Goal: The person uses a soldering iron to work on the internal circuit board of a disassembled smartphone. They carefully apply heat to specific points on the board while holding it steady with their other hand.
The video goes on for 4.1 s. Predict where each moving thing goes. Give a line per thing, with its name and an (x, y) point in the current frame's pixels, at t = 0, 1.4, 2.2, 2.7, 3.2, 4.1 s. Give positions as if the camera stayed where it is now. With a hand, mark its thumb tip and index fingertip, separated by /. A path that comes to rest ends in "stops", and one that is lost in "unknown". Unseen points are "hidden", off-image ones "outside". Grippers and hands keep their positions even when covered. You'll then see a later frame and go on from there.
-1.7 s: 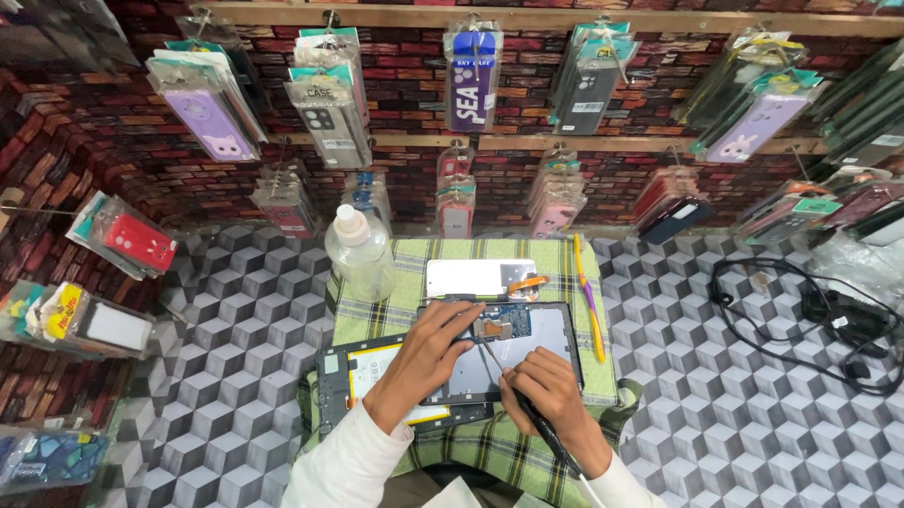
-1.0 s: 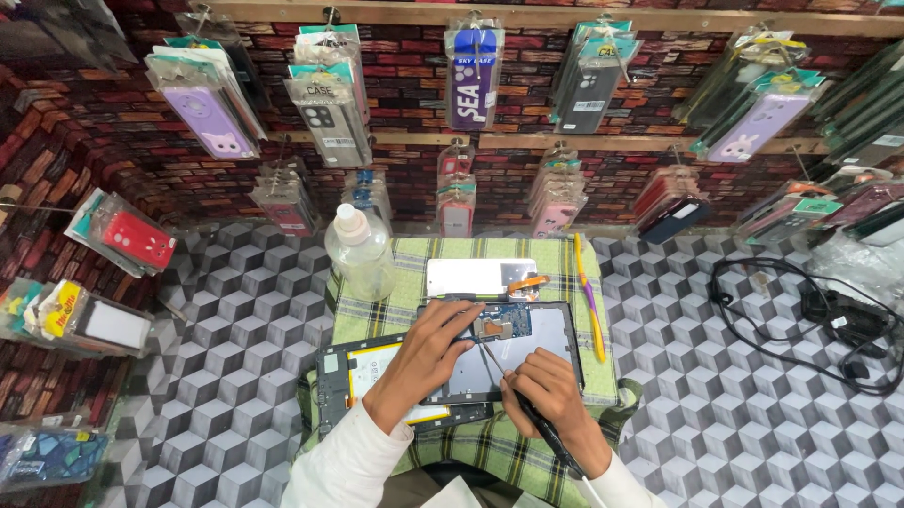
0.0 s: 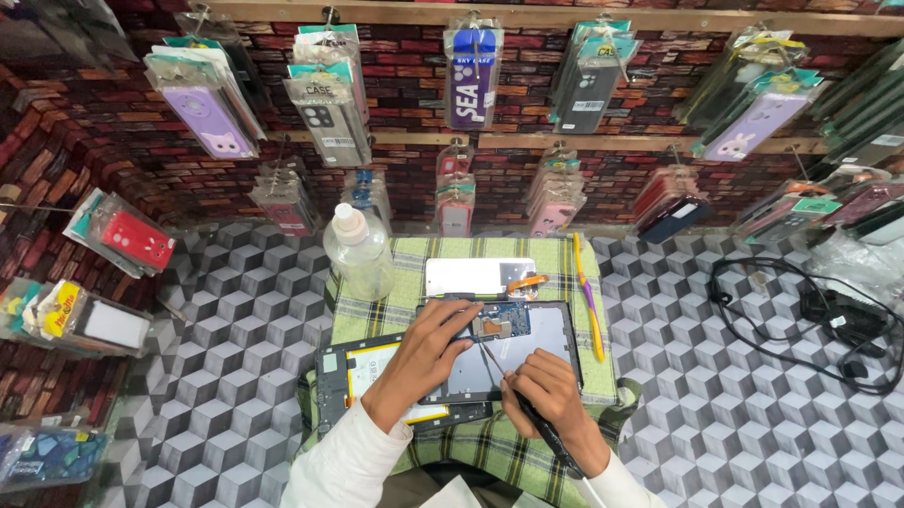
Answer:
right hand: (511, 380)/(516, 387) (525, 370)/(534, 380) (515, 377)/(523, 385) stops

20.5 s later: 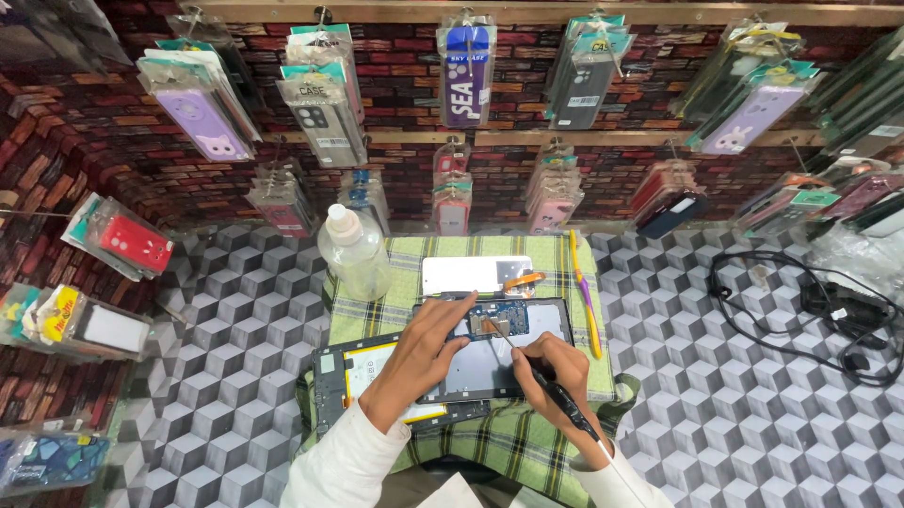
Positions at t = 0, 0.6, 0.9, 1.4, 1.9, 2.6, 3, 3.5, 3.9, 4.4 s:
right hand: (516, 351)/(527, 357) (515, 351)/(526, 357) (517, 351)/(527, 357) (516, 349)/(528, 357) (518, 350)/(531, 361) (524, 346)/(534, 357) (525, 345)/(536, 355) (525, 344)/(535, 355) (532, 343)/(542, 355) (537, 343)/(547, 356)

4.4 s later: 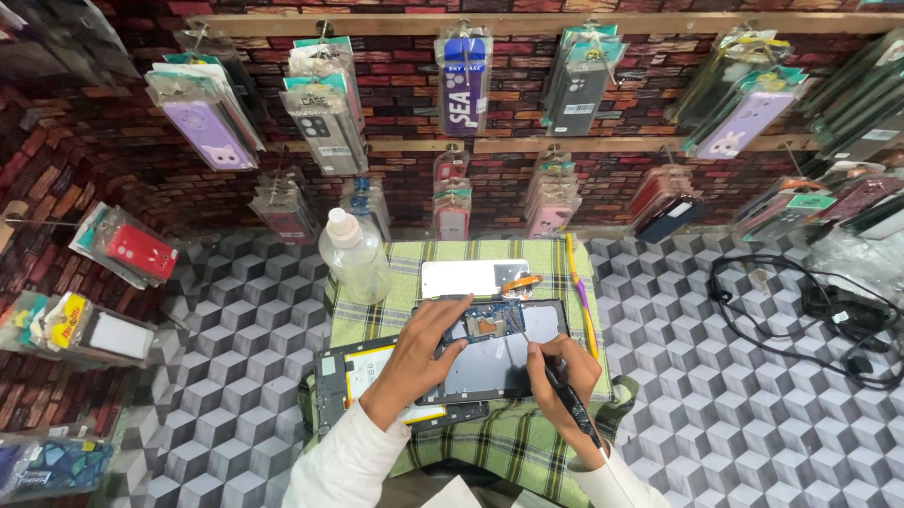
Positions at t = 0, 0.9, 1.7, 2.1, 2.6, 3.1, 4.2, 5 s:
black soldering iron: (558, 384) (556, 382) (556, 383) (544, 395) (545, 388) (546, 386) (552, 381) (556, 381)
blue circuit board: (489, 322) (483, 334) (480, 322) (477, 315) (478, 317) (474, 325) (467, 315) (459, 299)
left hand: (464, 346)/(472, 295) (460, 335)/(473, 303) (461, 329)/(470, 310) (464, 322)/(467, 305) (456, 304)/(465, 305) (453, 299)/(450, 317) (455, 307)/(460, 299) (456, 302)/(450, 269)
right hand: (533, 343)/(542, 355) (531, 342)/(542, 354) (531, 344)/(542, 357) (513, 368)/(526, 376) (513, 360)/(526, 370) (516, 358)/(527, 367) (526, 352)/(539, 364) (529, 349)/(541, 362)

